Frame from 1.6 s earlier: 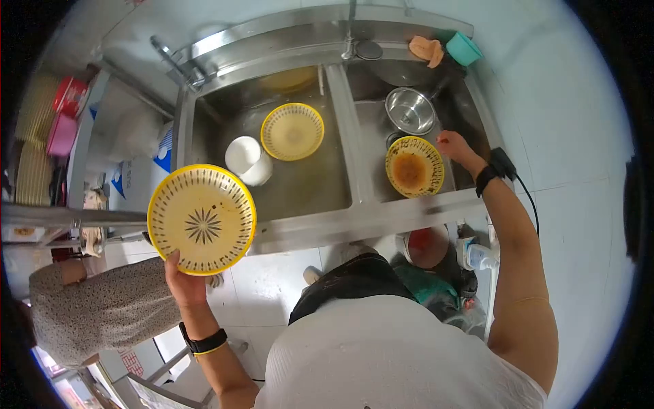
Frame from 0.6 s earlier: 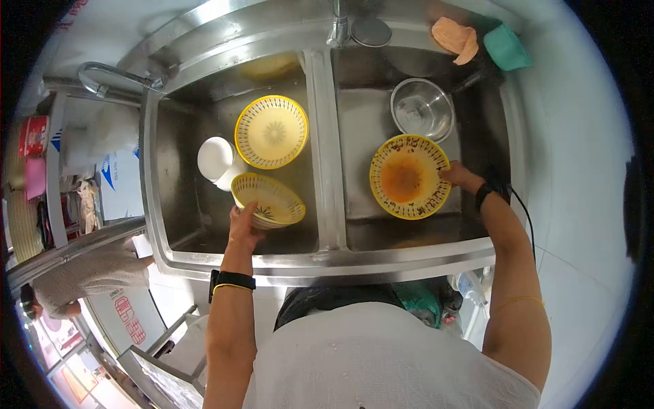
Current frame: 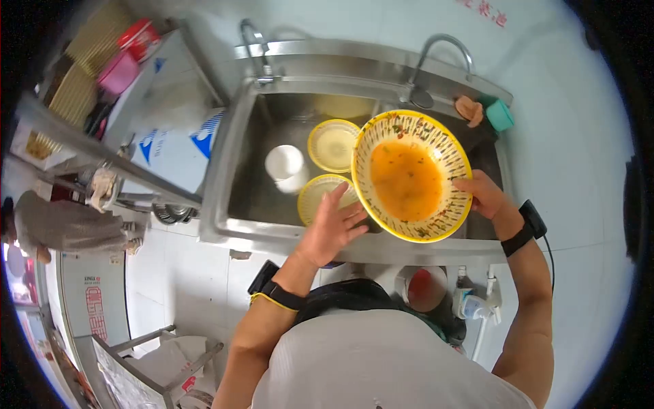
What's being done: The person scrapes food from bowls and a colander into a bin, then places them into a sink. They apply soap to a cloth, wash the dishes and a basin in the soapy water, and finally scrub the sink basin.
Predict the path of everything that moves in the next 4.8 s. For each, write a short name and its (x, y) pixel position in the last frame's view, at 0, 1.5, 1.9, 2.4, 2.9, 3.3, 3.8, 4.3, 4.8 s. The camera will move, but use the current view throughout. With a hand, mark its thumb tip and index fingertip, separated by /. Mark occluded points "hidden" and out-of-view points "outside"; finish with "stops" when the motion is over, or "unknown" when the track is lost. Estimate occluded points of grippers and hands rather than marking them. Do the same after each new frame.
yellow patterned bowl: (411, 176) (313, 226) (339, 237) (343, 239) (343, 240) (346, 244) (344, 245) (343, 249) (335, 251)
left hand: (311, 190)/(339, 186) (287, 274)/(294, 242) (310, 280)/(319, 249) (312, 282)/(321, 250) (308, 283)/(320, 252) (311, 284)/(322, 253) (289, 264)/(313, 247) (307, 285)/(316, 257) (301, 291)/(313, 264)
right hand: (444, 177)/(437, 182) (335, 198)/(335, 196) (319, 192)/(322, 187) (315, 260)/(316, 254) (334, 226)/(310, 206) (325, 224)/(292, 215) (327, 250)/(305, 251) (328, 269)/(302, 270) (325, 288)/(298, 282)

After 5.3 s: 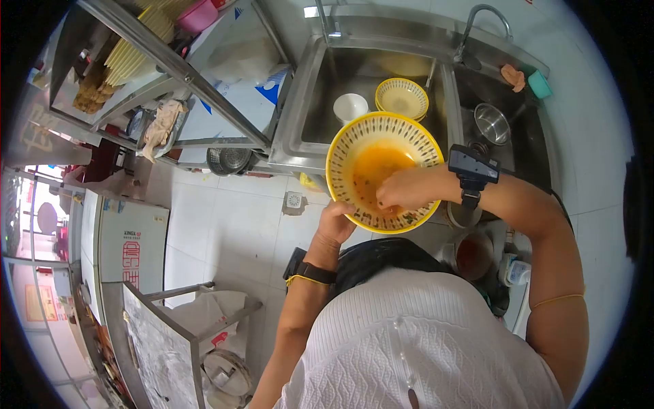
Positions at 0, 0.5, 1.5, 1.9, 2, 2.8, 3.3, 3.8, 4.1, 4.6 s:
yellow patterned bowl: (385, 173) (383, 174) (357, 170) (363, 175) (364, 176) (358, 179) (344, 175) (340, 183) (331, 202) (340, 217)
left hand: (351, 202)/(363, 181) (335, 181)/(352, 171) (321, 183)/(335, 175) (311, 186)/(333, 174) (310, 184)/(334, 174) (302, 179)/(329, 172) (297, 179)/(319, 171) (297, 190)/(314, 183) (291, 215)/(307, 207) (319, 229)/(328, 219)
right hand: (393, 205)/(381, 205) (409, 200)/(407, 198) (374, 228)/(357, 208) (353, 196)/(352, 193) (344, 193)/(343, 191) (329, 204)/(326, 202) (393, 171)/(385, 167) (366, 181)/(359, 174) (393, 163)/(385, 159) (486, 199)/(483, 193)

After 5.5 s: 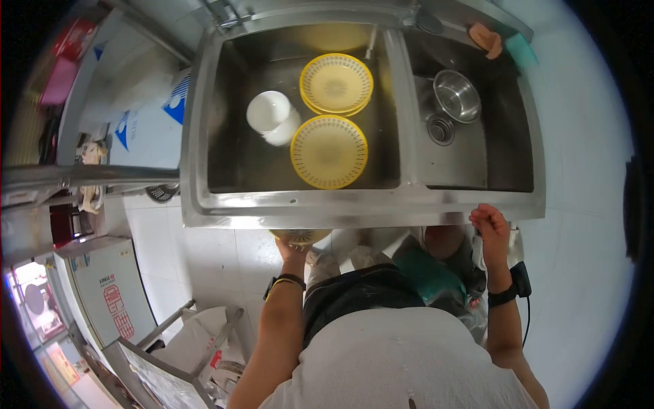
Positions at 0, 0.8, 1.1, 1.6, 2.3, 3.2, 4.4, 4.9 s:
yellow patterned bowl: (329, 152) (329, 152) (315, 154) (270, 147) stops
yellow patterned bowl: (300, 235) (190, 300) (198, 297) (204, 279) (194, 268) (119, 174) (337, 139) (331, 142)
green dishcloth: hidden hidden hidden hidden hidden (353, 127) (360, 130) (338, 125)
left hand: (282, 233)/(290, 227) (191, 333)/(190, 311) (199, 330)/(198, 309) (200, 314)/(201, 294) (188, 315)/(187, 293) (93, 219)/(96, 200) (323, 128)/(312, 120) (316, 127)/(313, 131)
right hand: (482, 217)/(480, 206) (336, 126)/(341, 123) (333, 146)/(336, 146) (313, 141)/(305, 138) (336, 156)/(327, 143) (356, 123)/(351, 121) (362, 121)/(362, 119) (335, 147)/(337, 144)

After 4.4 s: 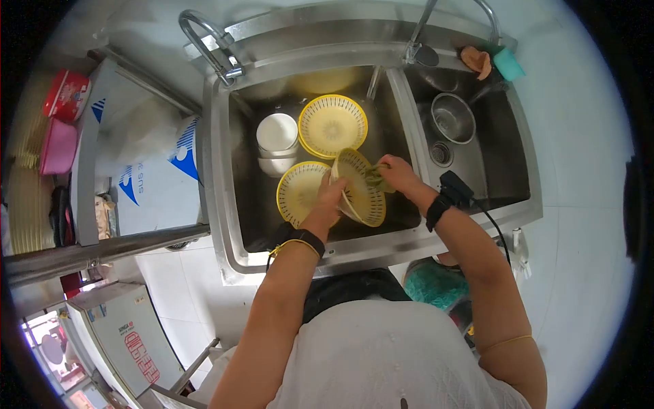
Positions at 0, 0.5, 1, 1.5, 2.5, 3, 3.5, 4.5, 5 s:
yellow patterned bowl: (359, 188) (353, 194) (333, 192) (339, 196) (318, 132) (323, 133) (327, 136) (296, 150) (330, 179)
green dishcloth: (378, 177) (361, 177) (341, 177) (317, 178) (350, 130) (327, 161) (323, 168) (328, 163) (309, 122)
left hand: (346, 180)/(332, 171) (336, 176)/(330, 177) (308, 174)/(307, 175) (310, 185)/(320, 170) (270, 154)/(270, 149) (307, 176)/(309, 168) (297, 168)/(299, 162) (299, 180)/(305, 177) (324, 206)/(324, 210)
right hand: (380, 169)/(378, 165) (349, 186)/(350, 182) (342, 206)/(332, 197) (306, 173)/(298, 158) (356, 133)/(353, 129) (341, 160)/(336, 157) (331, 172)/(327, 168) (335, 180)/(334, 158) (304, 140)/(304, 112)

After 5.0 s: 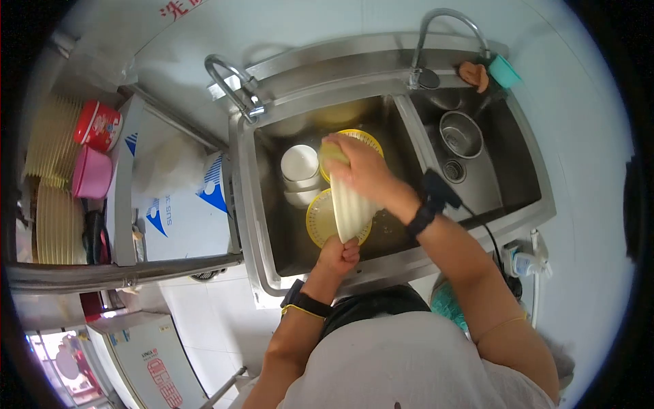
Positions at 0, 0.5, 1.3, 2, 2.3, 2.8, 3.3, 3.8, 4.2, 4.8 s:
yellow patterned bowl: (327, 219) (327, 219) (327, 219) (327, 219) (327, 219) (347, 224) (345, 225) (354, 214) (370, 201) (387, 206)
yellow patterned bowl: (353, 204) (341, 189) (463, 136) stops
green dishcloth: (332, 153) hidden hidden hidden hidden hidden hidden (402, 194) (423, 181) hidden
left hand: (349, 228)/(350, 232) (357, 222)/(363, 234) (383, 207)/(377, 200) (325, 242)/(318, 235) (313, 227)/(307, 222) (296, 243)/(295, 236) (307, 245)/(305, 238) (324, 233)/(322, 228) (362, 239)/(357, 212) (384, 229)/(361, 208)
right hand: (330, 169)/(327, 145) (374, 178)/(358, 179) (487, 163)/(480, 158) (477, 137)/(468, 141) (374, 197)/(382, 199) (363, 214)/(365, 207) (367, 213)/(364, 210) (385, 195)/(378, 193) (402, 176)/(396, 170) (349, 204)/(346, 179)

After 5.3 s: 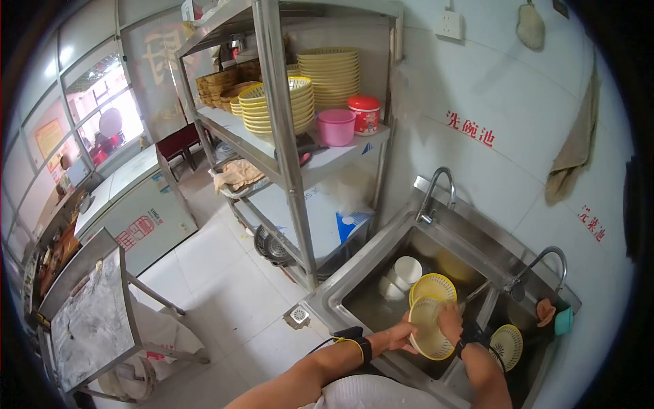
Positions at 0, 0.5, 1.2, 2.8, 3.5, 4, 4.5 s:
yellow patterned bowl: (432, 328) (420, 319) (427, 293) (435, 286) (441, 282) (448, 290) (434, 314)
green dishcloth: hidden (423, 315) (433, 306) (424, 300) (416, 334) (458, 303) hidden
left hand: (419, 334)/(420, 315) (408, 327)/(409, 304) (407, 313)/(409, 275) (414, 301)/(415, 298) (415, 284)/(417, 278) (435, 316)/(441, 316) (424, 325)/(432, 337)
right hand: (433, 321)/(437, 313) (420, 326)/(419, 313) (439, 295)/(437, 292) (436, 305)/(437, 301) (422, 328)/(425, 324) (434, 320)/(445, 306) (469, 304)/(458, 299)

